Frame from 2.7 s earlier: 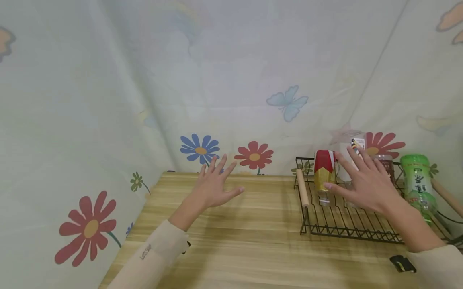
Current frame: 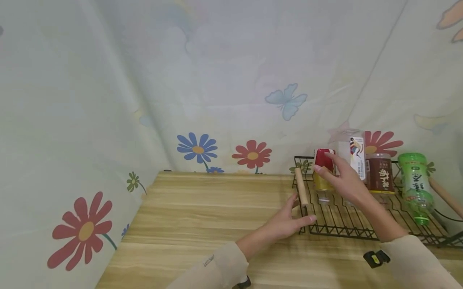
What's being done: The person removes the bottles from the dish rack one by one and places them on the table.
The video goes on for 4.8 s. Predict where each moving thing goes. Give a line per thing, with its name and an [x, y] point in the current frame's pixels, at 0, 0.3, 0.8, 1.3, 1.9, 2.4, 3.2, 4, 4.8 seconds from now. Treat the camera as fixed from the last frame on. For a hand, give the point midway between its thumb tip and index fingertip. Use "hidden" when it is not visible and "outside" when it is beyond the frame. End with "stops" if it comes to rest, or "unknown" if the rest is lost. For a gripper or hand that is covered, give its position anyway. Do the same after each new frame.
red and gold labeled bottle: [323, 173] [322, 172] [323, 173] [320, 172] [315, 177] [314, 175] stops
right hand: [314, 159] [314, 160] [314, 164] [312, 166] [310, 176] stops

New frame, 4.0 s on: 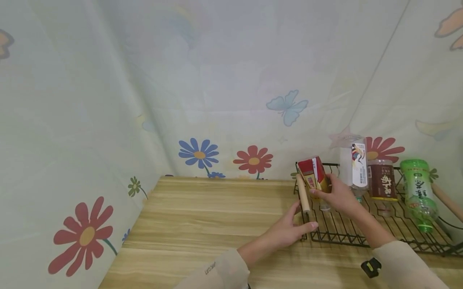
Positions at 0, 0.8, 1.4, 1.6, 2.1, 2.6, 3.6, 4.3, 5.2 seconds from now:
red and gold labeled bottle: [315, 179] [315, 180] [314, 173] [312, 171] [305, 174] [297, 182] [289, 193] [286, 194] [284, 195]
left hand: [302, 207] [302, 210] [288, 199] [281, 191] [268, 175] [276, 176] [276, 193] [272, 194] [272, 195]
right hand: [310, 181] [310, 182] [308, 175] [308, 174] [302, 178] [295, 185] [280, 194] [276, 194] [275, 195]

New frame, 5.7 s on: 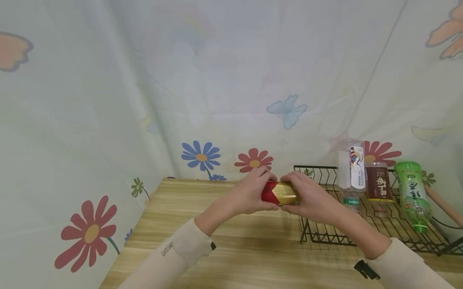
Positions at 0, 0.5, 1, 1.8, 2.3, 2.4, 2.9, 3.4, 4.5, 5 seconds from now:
red and gold labeled bottle: [283, 193] [278, 190] [261, 176] [224, 162] [197, 160] [193, 161] [180, 170] [176, 175] [173, 181] [173, 179]
left hand: [272, 194] [268, 191] [251, 178] [218, 166] [192, 164] [187, 164] [177, 172] [172, 177] [170, 182] [170, 182]
right hand: [276, 194] [277, 189] [290, 177] [319, 169] [341, 165] [345, 164] [353, 164] [351, 169] [345, 174] [344, 178]

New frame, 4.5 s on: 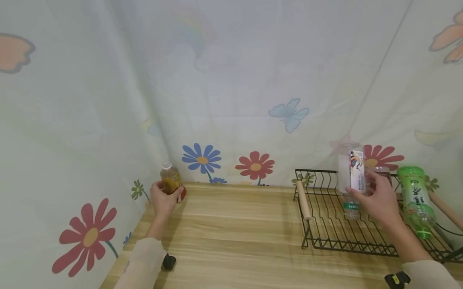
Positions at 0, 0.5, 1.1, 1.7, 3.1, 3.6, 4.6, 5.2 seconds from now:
clear water bottle with white label: [352, 178] [350, 178] [351, 179] [350, 178] [351, 179] [351, 175] [339, 167] [317, 173]
left hand: [170, 184] [170, 184] [170, 185] [170, 185] [169, 184] [166, 175] [217, 166] [243, 171]
right hand: [347, 178] [346, 182] [345, 183] [346, 183] [345, 186] [347, 180] [338, 172] [321, 175]

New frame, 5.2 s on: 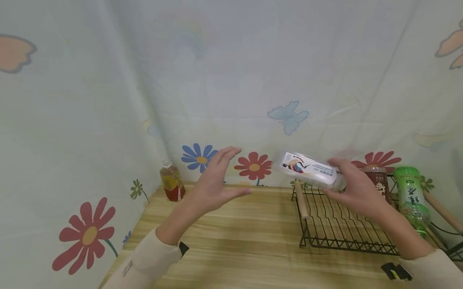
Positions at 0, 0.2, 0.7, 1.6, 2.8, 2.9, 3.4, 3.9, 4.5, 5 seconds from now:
clear water bottle with white label: [315, 173] [307, 173] [289, 181] [282, 188] [280, 191] [279, 191] [278, 193] [277, 193] [267, 191] [249, 180]
left hand: [242, 170] [247, 172] [265, 179] [265, 185] [263, 188] [263, 188] [263, 191] [264, 192] [255, 190] [238, 182]
right hand: [318, 175] [312, 177] [294, 182] [283, 187] [279, 190] [279, 190] [276, 193] [275, 193] [280, 192] [297, 186]

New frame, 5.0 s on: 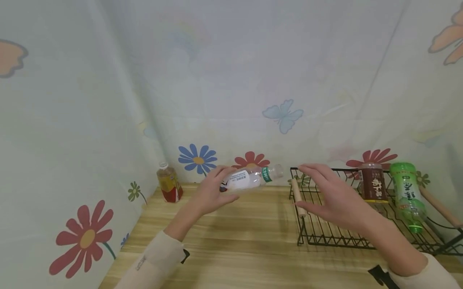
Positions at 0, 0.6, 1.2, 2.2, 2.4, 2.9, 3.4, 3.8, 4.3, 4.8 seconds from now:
clear water bottle with white label: [246, 179] [217, 167] [198, 166] [191, 173] stops
left hand: [234, 182] [210, 174] [194, 174] [188, 178] stops
right hand: [292, 185] [312, 181] [342, 181] [370, 171] [371, 173] [371, 176] [370, 179] [369, 181] [369, 183] [370, 185]

